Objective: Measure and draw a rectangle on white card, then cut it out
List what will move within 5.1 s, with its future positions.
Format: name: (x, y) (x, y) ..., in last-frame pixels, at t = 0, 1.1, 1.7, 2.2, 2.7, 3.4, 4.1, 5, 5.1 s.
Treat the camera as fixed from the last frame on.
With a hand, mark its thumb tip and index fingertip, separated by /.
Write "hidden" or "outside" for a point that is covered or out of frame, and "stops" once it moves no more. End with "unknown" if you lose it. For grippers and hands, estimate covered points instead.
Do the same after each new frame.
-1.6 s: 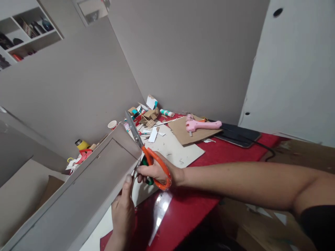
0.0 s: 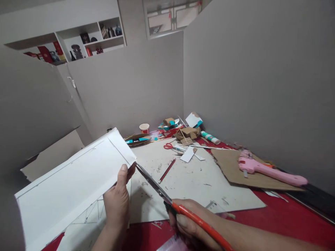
white card with drawn rectangle: (73, 188) hidden hidden (97, 185) (97, 185) (102, 184) (100, 187) stops
right hand: (178, 218)/(178, 229) (172, 215)/(181, 223) (178, 213)/(175, 228) (178, 211)/(177, 230) (178, 207)/(171, 226) (176, 207)/(171, 226) (178, 208)/(166, 226) (174, 206)/(169, 228) (174, 205)/(169, 228)

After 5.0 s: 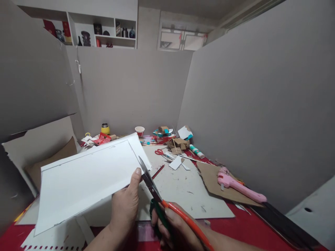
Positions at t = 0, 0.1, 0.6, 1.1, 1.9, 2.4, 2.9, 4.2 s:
white card with drawn rectangle: (91, 180) (92, 180) (93, 181) (92, 182) (93, 183) (94, 182) (97, 181) (100, 183)
left hand: (136, 167)/(136, 167) (136, 168)/(136, 167) (137, 168)/(136, 168) (135, 167)/(138, 172) (135, 168)/(137, 173) (135, 170)/(134, 171) (138, 171)/(138, 174) (141, 173)/(141, 175)

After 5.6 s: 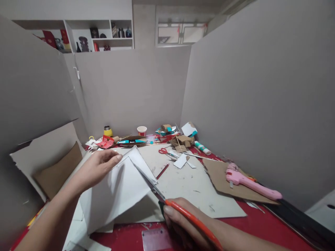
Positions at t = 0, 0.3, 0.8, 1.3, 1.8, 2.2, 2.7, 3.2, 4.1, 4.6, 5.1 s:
white card with drawn rectangle: (118, 187) (121, 188) (123, 185) (125, 187) (124, 189) (123, 191) (125, 195) (124, 195) stops
large orange and green scissors: (166, 202) (167, 196) (165, 193) (168, 193) (166, 194) stops
left hand: (123, 155)/(119, 159) (134, 157)/(130, 163) (133, 162)/(133, 161) (136, 159)/(134, 164) (136, 159)/(133, 166) (135, 163)/(133, 166) (138, 167)/(136, 172) (138, 168)/(136, 172) (138, 167)/(135, 172) (138, 167)/(136, 172) (137, 164)/(136, 173)
right hand: (166, 202)/(179, 235) (166, 196)/(178, 230) (166, 196)/(169, 222) (167, 196)/(173, 225) (165, 195)/(173, 216) (164, 199)/(172, 218) (164, 200)/(172, 218) (166, 203)/(169, 221) (169, 202)/(172, 221) (166, 200)/(171, 221) (164, 199)/(176, 225)

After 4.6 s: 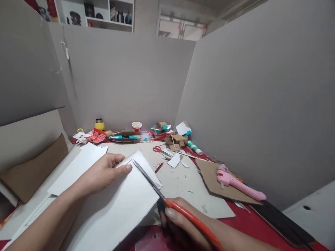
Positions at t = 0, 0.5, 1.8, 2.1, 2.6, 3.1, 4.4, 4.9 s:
white card with drawn rectangle: (118, 204) (117, 204) (120, 207) (121, 207) (132, 179) (143, 152) (100, 143) (105, 127)
large orange and green scissors: (166, 202) (166, 203) (166, 203) (167, 203) (174, 184) (182, 176) (169, 199) (164, 200)
left hand: (135, 169)/(132, 174) (134, 165)/(132, 174) (138, 166)/(133, 182) (138, 166)/(132, 182) (128, 153)/(125, 150) (166, 174)/(164, 177) (118, 161)/(111, 157) (121, 163)/(112, 162)
right hand: (168, 208)/(170, 231) (167, 208)/(176, 235) (164, 209)/(164, 228) (164, 209)/(167, 230) (169, 181)/(173, 209) (181, 172)/(170, 190) (173, 203)/(167, 228) (167, 204)/(160, 220)

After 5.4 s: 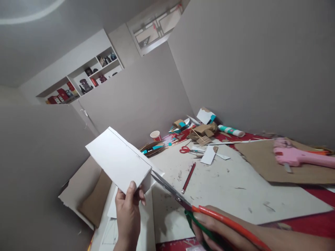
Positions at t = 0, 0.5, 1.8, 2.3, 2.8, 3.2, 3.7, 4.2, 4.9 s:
white card with drawn rectangle: (119, 160) (125, 159) (92, 208) (105, 183) (109, 183) (111, 182) (113, 180) (111, 179) (113, 175)
large orange and green scissors: (194, 209) (193, 209) (196, 228) (196, 225) (195, 222) (197, 222) (198, 224) (199, 224) (199, 221)
left hand: (135, 181)/(134, 183) (138, 183)/(136, 180) (147, 193)/(153, 195) (140, 187)/(150, 196) (144, 183)/(150, 190) (147, 184)/(151, 190) (147, 184)/(150, 191) (144, 184)/(149, 193) (146, 184)/(152, 197)
right hand: (192, 208)/(199, 241) (192, 210)/(200, 242) (194, 244)/(212, 249) (198, 240)/(209, 250) (190, 225)/outside (195, 225)/outside (198, 227)/outside (195, 230)/outside (197, 227)/outside

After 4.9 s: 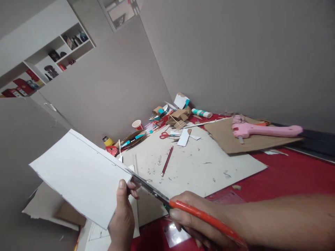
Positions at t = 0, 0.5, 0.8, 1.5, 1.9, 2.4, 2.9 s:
white card with drawn rectangle: (83, 177) (86, 177) (87, 177) (89, 177) (90, 177) (94, 172) (106, 171)
large orange and green scissors: (171, 204) (171, 203) (171, 203) (171, 203) (171, 203) (172, 199) (169, 193)
left hand: (121, 179)/(129, 190) (123, 180)/(130, 191) (124, 180)/(131, 190) (125, 180)/(133, 189) (124, 181)/(134, 190) (132, 183)/(136, 184) (112, 175)/(110, 168)
right hand: (168, 212)/(183, 230) (170, 217)/(187, 222) (168, 218)/(186, 224) (165, 212)/(185, 228) (166, 211)/(187, 225) (167, 206)/(187, 219) (165, 200)/(186, 216)

